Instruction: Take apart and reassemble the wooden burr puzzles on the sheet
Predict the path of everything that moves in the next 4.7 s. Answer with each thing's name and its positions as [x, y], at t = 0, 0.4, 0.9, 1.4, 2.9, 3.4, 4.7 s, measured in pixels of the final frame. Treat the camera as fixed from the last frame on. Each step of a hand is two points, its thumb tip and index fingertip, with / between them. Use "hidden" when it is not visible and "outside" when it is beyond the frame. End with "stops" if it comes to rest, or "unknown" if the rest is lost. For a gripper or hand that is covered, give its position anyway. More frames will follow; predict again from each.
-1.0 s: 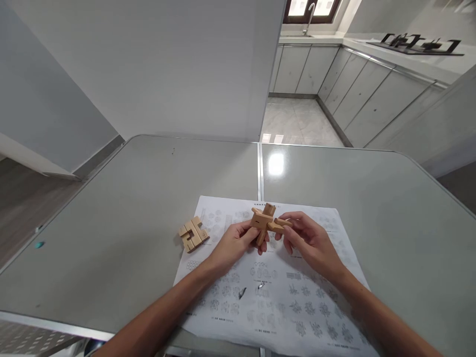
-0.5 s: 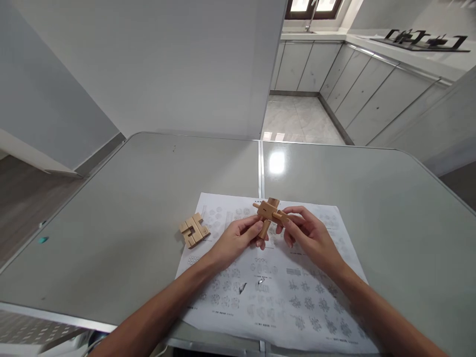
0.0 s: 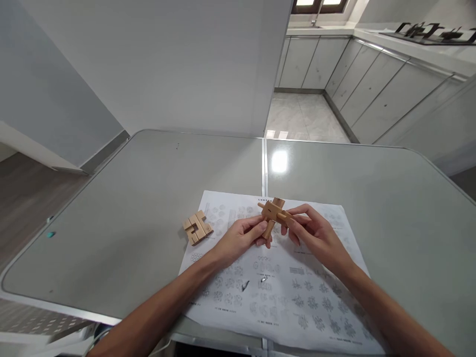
dark wooden burr puzzle with flat slotted pieces: [274, 214] [274, 212] [278, 209] [277, 212] [277, 215] [315, 191] [326, 196]
left hand: [269, 223]/[276, 237] [270, 222]/[280, 230] [271, 222]/[265, 197] [273, 225]/[270, 200] [269, 219]/[262, 197] [254, 201]/[260, 202] [210, 231]/[198, 211]
right hand: [290, 221]/[287, 220] [290, 221]/[286, 217] [291, 216]/[284, 214] [291, 219]/[286, 215] [284, 225]/[282, 228] [314, 200]/[314, 200] [274, 232]/[275, 238]

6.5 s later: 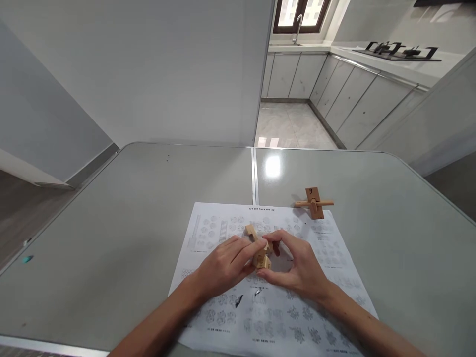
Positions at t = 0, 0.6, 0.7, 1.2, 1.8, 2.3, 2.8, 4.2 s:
light wooden burr puzzle with notched blocks: [260, 250] [267, 258] [264, 253] [260, 249] [246, 231] [242, 225] [252, 237] [269, 226]
left hand: [255, 262]/[269, 247] [267, 276]/[274, 249] [269, 279]/[268, 238] [270, 282]/[265, 235] [256, 254]/[247, 219] [251, 239]/[240, 211] [261, 255]/[250, 221] [265, 257]/[250, 214]
right hand: [256, 273]/[266, 248] [269, 278]/[269, 262] [272, 259]/[265, 252] [270, 247]/[268, 251] [271, 241]/[268, 239] [263, 251]/[251, 243] [275, 244]/[259, 230] [278, 225]/[262, 230]

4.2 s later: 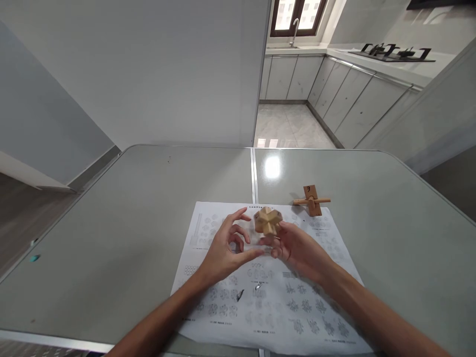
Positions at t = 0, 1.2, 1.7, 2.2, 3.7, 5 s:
dark wooden burr puzzle with flat slotted pieces: [312, 200] [312, 200] [312, 200] [312, 200] [310, 199] [294, 181]
light wooden burr puzzle with notched blocks: [268, 222] [288, 207] stops
left hand: [264, 251]/[250, 211] [246, 228]/[244, 235] [233, 218]/[231, 225] [231, 216]/[229, 223] stops
right hand: [276, 221]/[261, 226] [269, 226]/[267, 233] [269, 224]/[264, 233] [270, 237]/[262, 240] [332, 206]/[330, 212] [321, 178]/[321, 191]

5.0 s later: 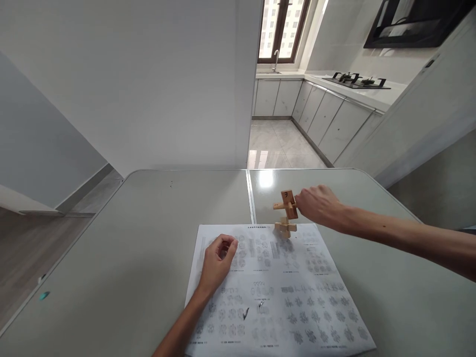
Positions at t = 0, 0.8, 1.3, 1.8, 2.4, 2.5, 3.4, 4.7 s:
dark wooden burr puzzle with flat slotted pieces: [289, 205] [246, 263] [248, 268] [250, 270] [249, 278] [253, 275] [245, 249] [260, 290]
left hand: [237, 242]/[235, 248] [235, 248]/[261, 265] [240, 250]/[260, 267] [241, 254]/[260, 257] [238, 268]/[260, 255] [238, 268]/[261, 255] [225, 236]/[251, 240] [249, 299]/[252, 283]
right hand: [310, 202]/[311, 213] [283, 286]/[269, 275] [283, 288]/[272, 279] [287, 283]/[258, 256] [271, 292]/[233, 247] [281, 286]/[242, 243] [266, 278]/[257, 242] [274, 321]/[267, 269]

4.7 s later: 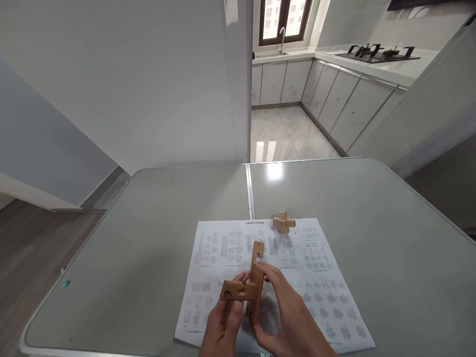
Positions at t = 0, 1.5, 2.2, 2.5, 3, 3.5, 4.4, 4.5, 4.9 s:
dark wooden burr puzzle with flat slotted pieces: [249, 288] [263, 257] [214, 240] [211, 244] stops
light wooden burr puzzle with notched blocks: [283, 222] [283, 222] [283, 222] [283, 222] [283, 222] [283, 222] [257, 299] [257, 302] [260, 306]
left hand: [237, 297]/[245, 279] [268, 275]/[269, 248] [221, 253]/[224, 235] [220, 267]/[222, 246] [219, 269]/[221, 247] [218, 269]/[220, 248] [244, 299]/[254, 273] [254, 307]/[261, 279] [266, 342]/[257, 279]
right hand: [264, 317]/[256, 268] [305, 298]/[296, 282] [307, 293]/[301, 290] [308, 295]/[301, 291] [306, 296]/[300, 291] [296, 269]/[292, 261] [273, 314]/[262, 303] [273, 320]/[260, 307] [279, 328]/[261, 330]

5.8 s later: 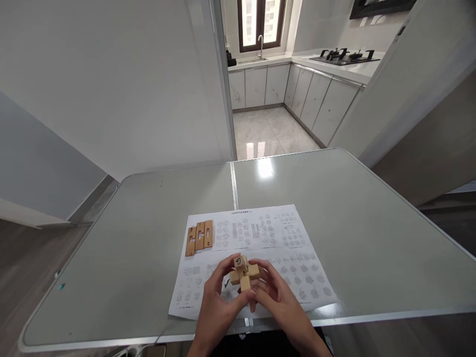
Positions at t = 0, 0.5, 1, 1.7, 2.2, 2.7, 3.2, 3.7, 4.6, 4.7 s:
light wooden burr puzzle with notched blocks: [244, 274] [237, 271] [233, 274] [252, 274] [251, 275] [252, 275] [255, 275] [198, 270] [181, 264] [183, 264]
left hand: [250, 289]/[239, 258] [238, 280]/[227, 254] [231, 284]/[228, 261] [239, 293]/[233, 262] [251, 296]/[251, 256] [258, 291]/[258, 262] [262, 295]/[262, 261] [211, 273]/[202, 253] [187, 264]/[172, 254] [177, 265]/[165, 260]
right hand: [252, 285]/[248, 267] [253, 271]/[251, 268] [246, 283]/[244, 269] [271, 280]/[274, 272] [269, 283]/[265, 281] [273, 282]/[267, 286] [272, 284]/[267, 285] [273, 285]/[268, 290] stops

